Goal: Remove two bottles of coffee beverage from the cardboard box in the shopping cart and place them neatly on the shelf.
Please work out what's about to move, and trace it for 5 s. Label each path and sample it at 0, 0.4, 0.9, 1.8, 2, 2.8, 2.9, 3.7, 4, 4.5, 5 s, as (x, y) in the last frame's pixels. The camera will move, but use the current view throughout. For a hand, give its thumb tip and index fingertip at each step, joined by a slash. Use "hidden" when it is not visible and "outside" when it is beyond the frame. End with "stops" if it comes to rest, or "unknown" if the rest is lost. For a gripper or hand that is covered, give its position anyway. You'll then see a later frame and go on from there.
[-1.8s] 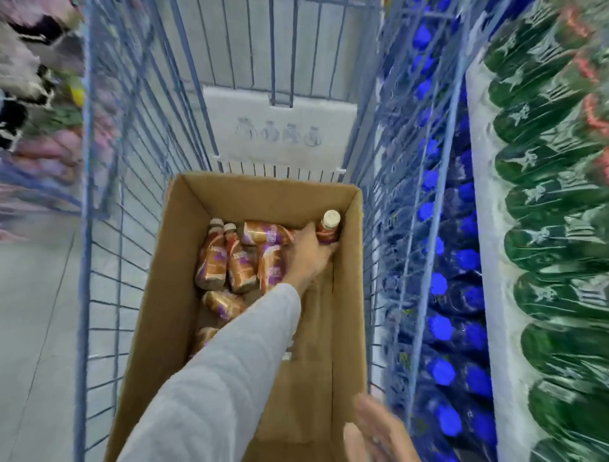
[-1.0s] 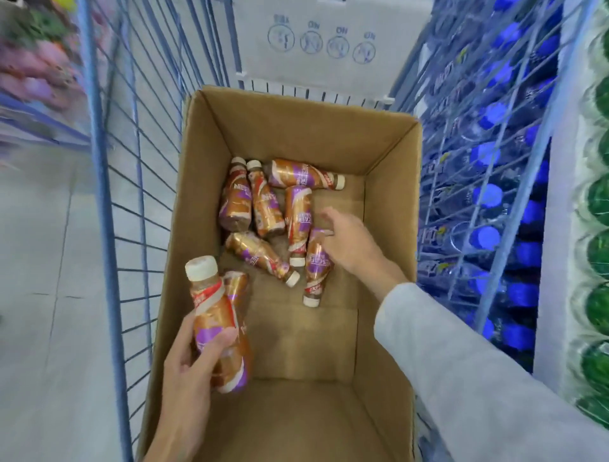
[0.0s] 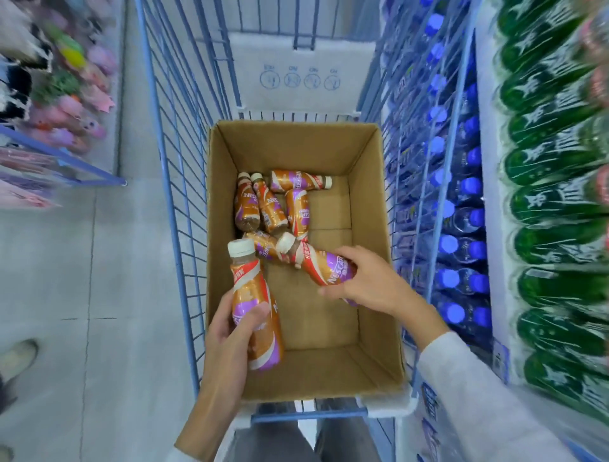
Nescafe coffee bottle with purple label: (319, 264) outside hidden hidden hidden hidden hidden hidden hidden hidden hidden
left hand: (274, 304)/(253, 281) (472, 387)/(435, 305) unknown
right hand: (318, 296)/(326, 262) (492, 455)/(521, 391) unknown

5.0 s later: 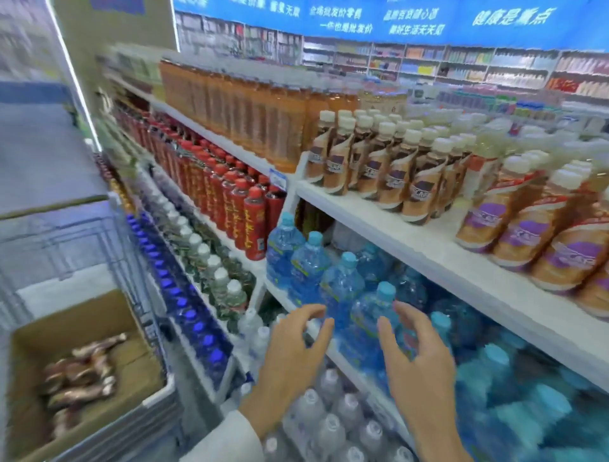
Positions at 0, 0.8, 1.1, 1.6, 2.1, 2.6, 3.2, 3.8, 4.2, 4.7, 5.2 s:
Nescafe coffee bottle with purple label: hidden (67, 399) (67, 399) (67, 399) (80, 401) (17, 372) outside outside outside (63, 288) (229, 303)
Nescafe coffee bottle with purple label: hidden (37, 434) (37, 434) (37, 434) (37, 434) (37, 434) (45, 445) (70, 359) (53, 299) (113, 286) (279, 335)
left hand: (320, 321)/(316, 312) outside (0, 413)/outside (53, 366)/(54, 374) (66, 405)/(70, 395) (29, 363)/(19, 374) outside outside (12, 306)/(10, 312) (79, 286)/(82, 285) (247, 309)/(251, 307)
right hand: (367, 323)/(375, 305) (96, 375)/(110, 363) (80, 359)/(91, 354) (84, 350)/(93, 349) (86, 377)/(89, 373) (78, 369)/(84, 367) (60, 428)/(38, 434) (59, 366)/(76, 366) (44, 311)/(59, 312) (104, 290)/(133, 291) (267, 334)/(286, 334)

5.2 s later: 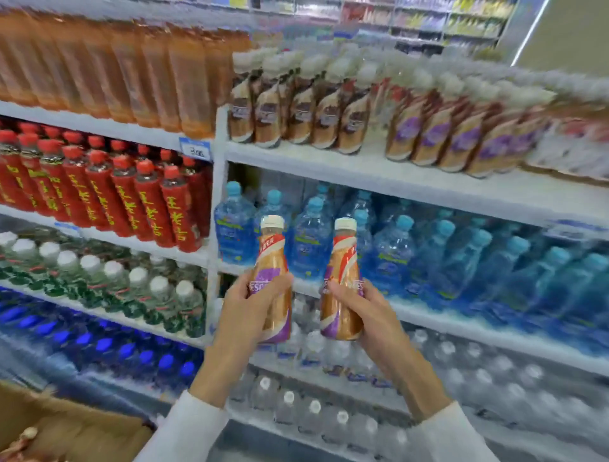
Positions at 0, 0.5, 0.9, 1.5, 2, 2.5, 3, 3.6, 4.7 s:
Nescafe coffee bottle with purple label: (272, 281) (491, 241) (519, 156) (493, 145) (496, 147) (498, 146) (494, 146) (418, 129) (421, 128)
Nescafe coffee bottle with purple label: (343, 281) (572, 248) (586, 170) (548, 155) (549, 153) (545, 144) (541, 143) (539, 143) (545, 141)
left hand: (300, 276)/(292, 275) (513, 234)/(489, 236) (534, 160)/(517, 150) (506, 160)/(481, 137) (499, 174)/(473, 149) (497, 173)/(476, 150) (492, 171)/(470, 149) (418, 154)/(403, 131) (420, 163)/(407, 139)
right hand: (334, 285)/(335, 281) (573, 244)/(529, 243) (570, 170)/(556, 172) (522, 170)/(538, 157) (516, 184)/(543, 164) (516, 170)/(540, 155) (516, 168)/(539, 151) (513, 167)/(537, 151) (521, 170)/(543, 152)

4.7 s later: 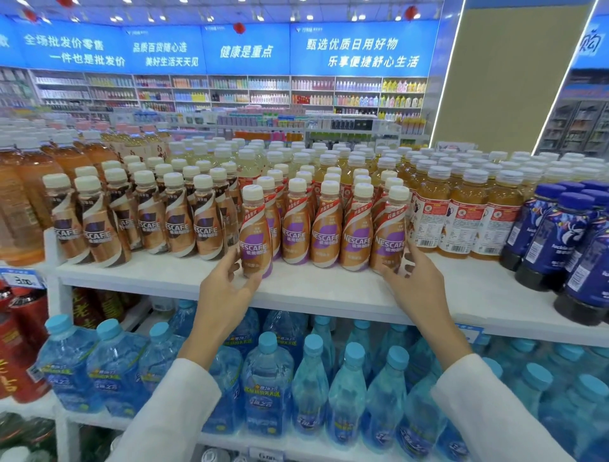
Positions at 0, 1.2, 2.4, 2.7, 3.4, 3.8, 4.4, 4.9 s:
left hand: (262, 271)/(248, 244) outside outside outside outside outside outside outside
right hand: (379, 262)/(400, 238) outside outside outside outside outside outside outside

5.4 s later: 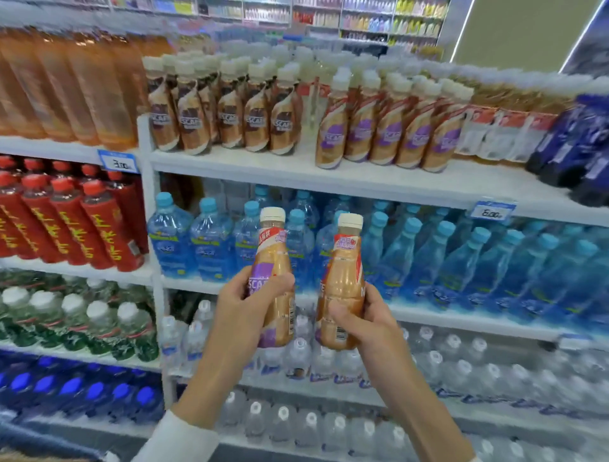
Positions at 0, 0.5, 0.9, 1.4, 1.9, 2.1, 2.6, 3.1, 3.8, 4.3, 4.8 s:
Nescafe coffee bottle with purple label: (272, 279) (361, 185) (399, 126) (404, 132) (401, 136) (402, 136) (404, 135) (374, 133) (368, 128) stops
Nescafe coffee bottle with purple label: (344, 283) (414, 193) (450, 132) (452, 135) (444, 138) (444, 138) (440, 137) (406, 132) (398, 131) stops
left hand: (288, 280)/(285, 277) (385, 183)/(372, 182) (422, 128)/(403, 124) (424, 153)/(398, 131) (414, 166)/(391, 139) (414, 164)/(391, 139) (411, 163)/(390, 142) (383, 158)/(356, 140) (375, 156)/(353, 144) (346, 147)/(325, 128) (343, 148)/(325, 126)
right hand: (328, 311)/(333, 284) (399, 208)/(411, 196) (426, 154)/(451, 134) (425, 158)/(459, 137) (425, 169)/(445, 147) (423, 169)/(447, 147) (419, 170)/(443, 150) (389, 164)/(407, 143) (382, 160)/(401, 140) stops

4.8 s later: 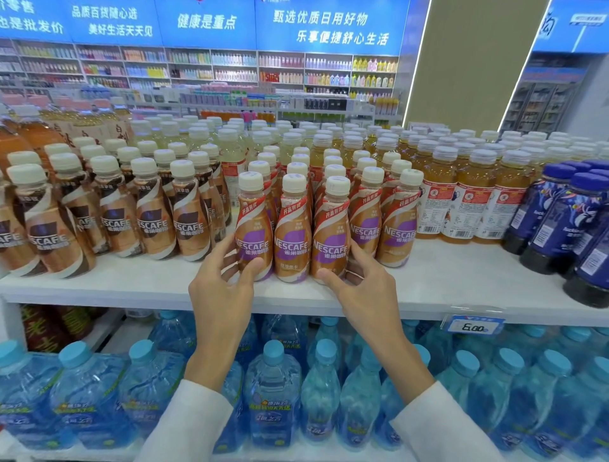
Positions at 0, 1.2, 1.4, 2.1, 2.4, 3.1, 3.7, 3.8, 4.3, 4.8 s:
Nescafe coffee bottle with purple label: (254, 228) (254, 243) hidden hidden hidden hidden hidden hidden hidden hidden
Nescafe coffee bottle with purple label: (332, 231) (332, 263) hidden hidden hidden hidden hidden hidden hidden hidden
left hand: (261, 258)/(236, 231) outside outside unknown
right hand: (319, 270)/(344, 233) outside outside unknown

